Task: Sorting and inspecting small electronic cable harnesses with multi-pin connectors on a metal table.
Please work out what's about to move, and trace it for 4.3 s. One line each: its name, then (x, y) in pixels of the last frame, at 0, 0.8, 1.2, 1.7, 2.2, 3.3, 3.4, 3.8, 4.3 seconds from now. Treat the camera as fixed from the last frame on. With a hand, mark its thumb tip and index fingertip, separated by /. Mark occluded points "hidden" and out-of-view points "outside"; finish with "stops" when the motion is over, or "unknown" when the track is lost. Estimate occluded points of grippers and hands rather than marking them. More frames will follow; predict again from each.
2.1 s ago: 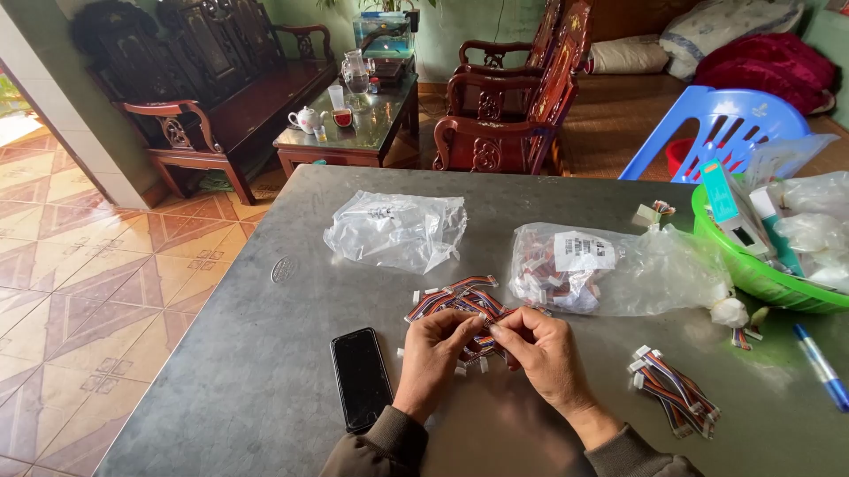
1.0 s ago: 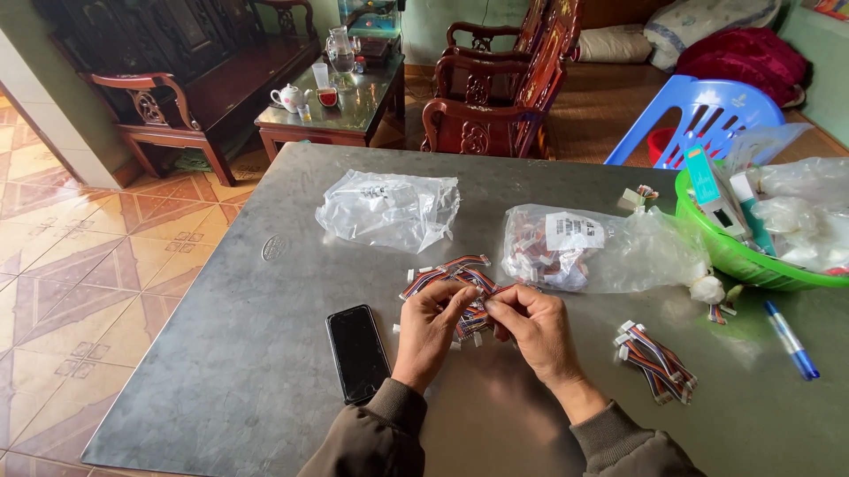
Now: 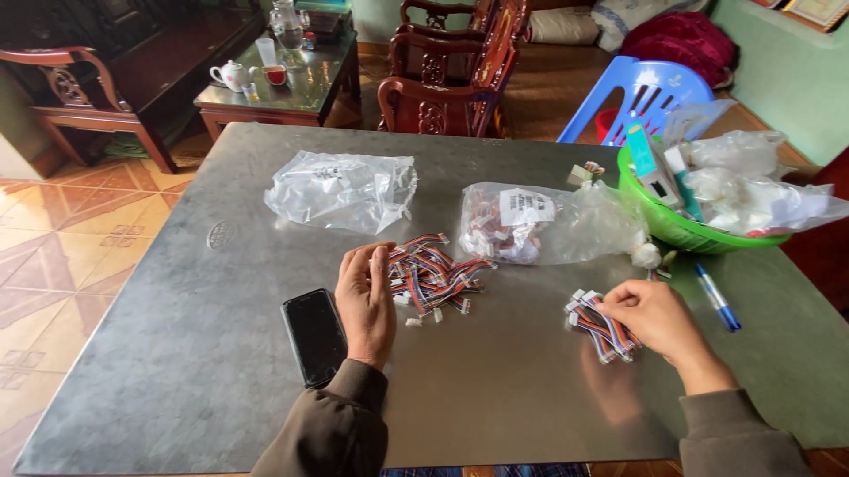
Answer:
multicolored cable harness with loose wire ends: hidden (463, 275) (453, 266) (450, 264) (450, 273) (445, 276) (445, 276) (446, 277) (444, 286)
left hand: (379, 249)/(396, 249) (392, 249)/(401, 249) (444, 272)/(436, 258) (448, 282)/(448, 290) (451, 288)/(454, 290) (450, 284)/(445, 300) (451, 283)/(447, 298) (453, 287)/(446, 303) (437, 267)/(439, 271)
right hand: (600, 307)/(604, 312) (475, 272)/(466, 266) (442, 263)/(446, 263) (440, 273)/(438, 274) (442, 278)/(444, 277) (441, 270)/(458, 283) (442, 269)/(456, 283) (443, 268)/(446, 274) (435, 279)/(442, 290)

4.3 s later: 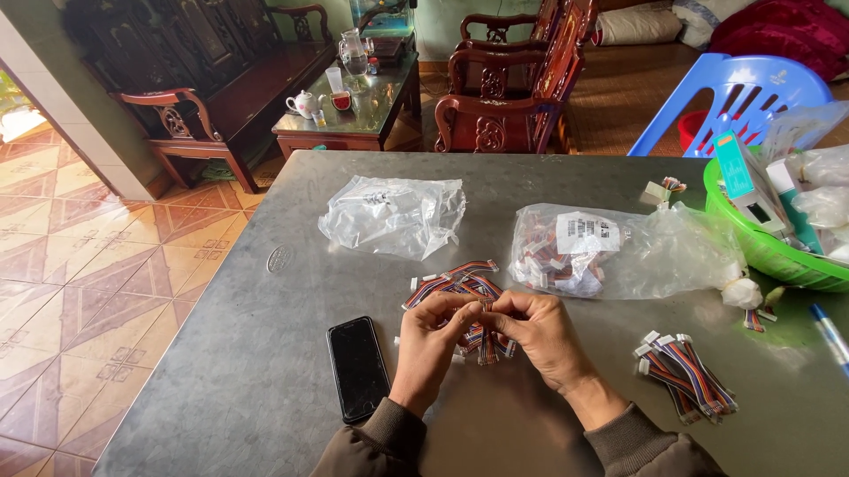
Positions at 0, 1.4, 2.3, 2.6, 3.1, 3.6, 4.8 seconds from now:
multicolored cable harness with loose wire ends: (487, 325) (493, 317) (489, 319) (493, 315) (488, 305) (479, 295) (482, 294)
left hand: (479, 305)/(483, 308) (504, 330)/(502, 336) (506, 332)/(492, 347) (508, 333)/(492, 348) (501, 327)/(488, 341) (484, 311)/(484, 317) (484, 311)/(479, 323)
right hand: (478, 317)/(486, 329) (489, 304)/(505, 323) (484, 307)/(494, 320) (490, 299)/(503, 318) (483, 307)/(493, 321) (501, 288)/(486, 292) (490, 304)/(488, 310)

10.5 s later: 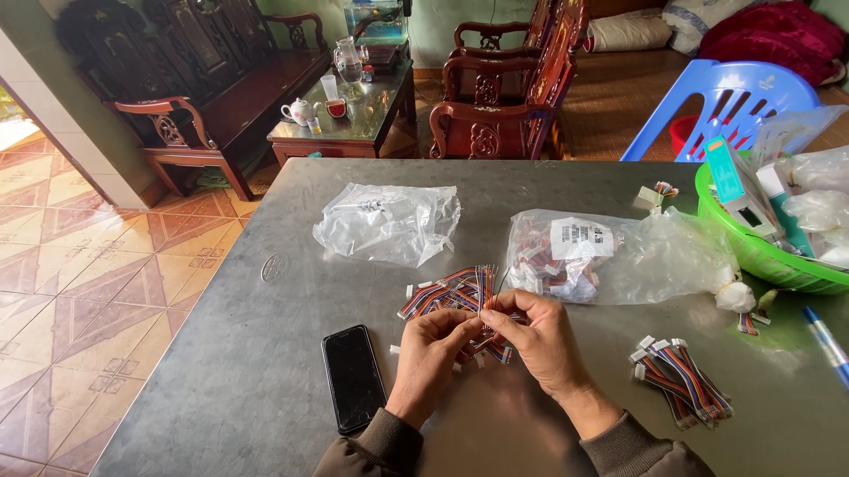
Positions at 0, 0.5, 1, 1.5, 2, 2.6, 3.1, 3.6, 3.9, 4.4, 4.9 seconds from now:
multicolored cable harness with loose wire ends: (483, 303) (483, 303) (482, 304) (481, 306) (513, 304) (522, 301) (516, 304) (516, 306) (513, 309) stops
left hand: (479, 319)/(483, 328) (479, 318)/(484, 328) (479, 317)/(481, 328) (478, 317)/(479, 325) (469, 356)/(490, 343) (490, 344)/(486, 342) (470, 315)/(460, 320) (471, 312)/(474, 306) (465, 307)/(474, 298) (466, 312)/(471, 287) (468, 313)/(472, 287)
right hand: (483, 311)/(485, 319) (485, 313)/(486, 317) (484, 309)/(486, 322) (485, 309)/(488, 317) (503, 292)/(500, 299) (505, 293)/(502, 296) (502, 302)/(502, 305) (501, 301)/(502, 305) (496, 305)/(500, 313) (492, 311)/(487, 315) (491, 314)/(492, 321)

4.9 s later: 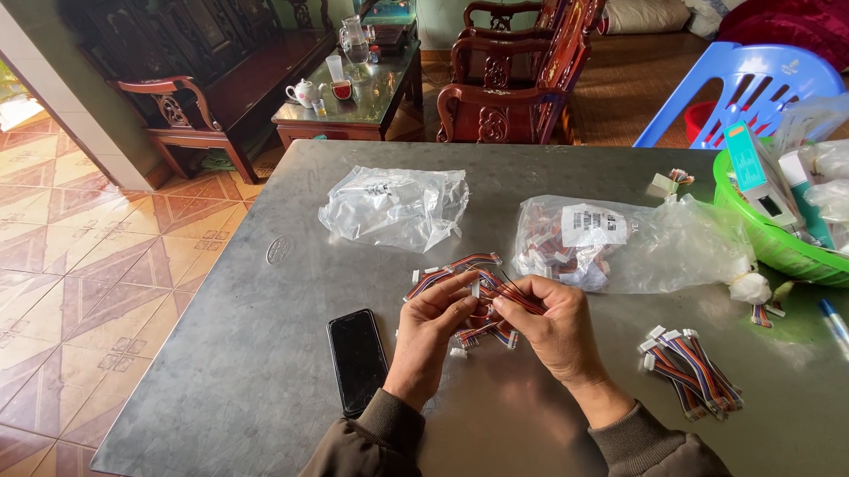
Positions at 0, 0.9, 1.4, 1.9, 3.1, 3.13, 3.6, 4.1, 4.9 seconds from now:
left hand: (476, 299)/(480, 273) (478, 302)/(483, 279) (478, 302)/(482, 281) (482, 304)/(478, 288) (478, 294)/(479, 301) (478, 294)/(479, 300) (479, 297)/(480, 302) (480, 298)/(481, 300) (484, 309)/(488, 288)

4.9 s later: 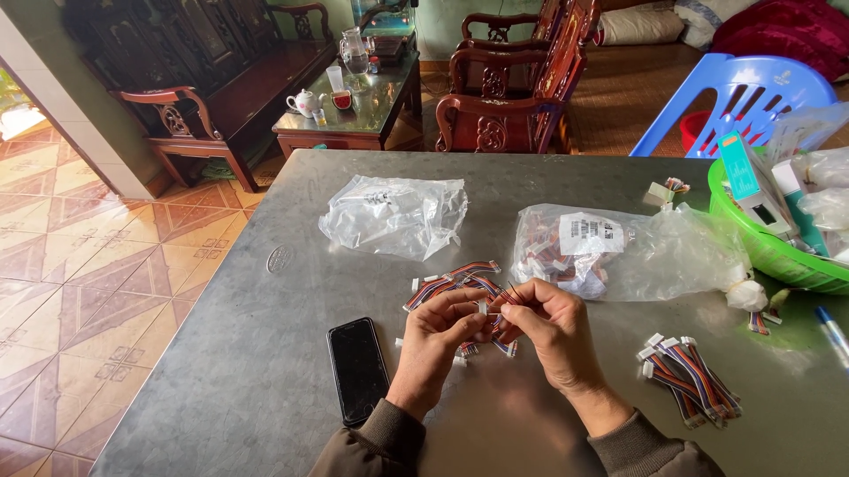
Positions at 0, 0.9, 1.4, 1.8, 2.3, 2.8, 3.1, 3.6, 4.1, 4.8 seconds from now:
right hand: (509, 307)/(497, 311) (507, 311)/(502, 318) (504, 309)/(502, 318) (500, 306)/(501, 318) (500, 303)/(498, 315) (497, 303)/(494, 314) (496, 303)/(494, 313) (495, 306)/(494, 315) (494, 305)/(495, 315) (487, 315)/(487, 316)

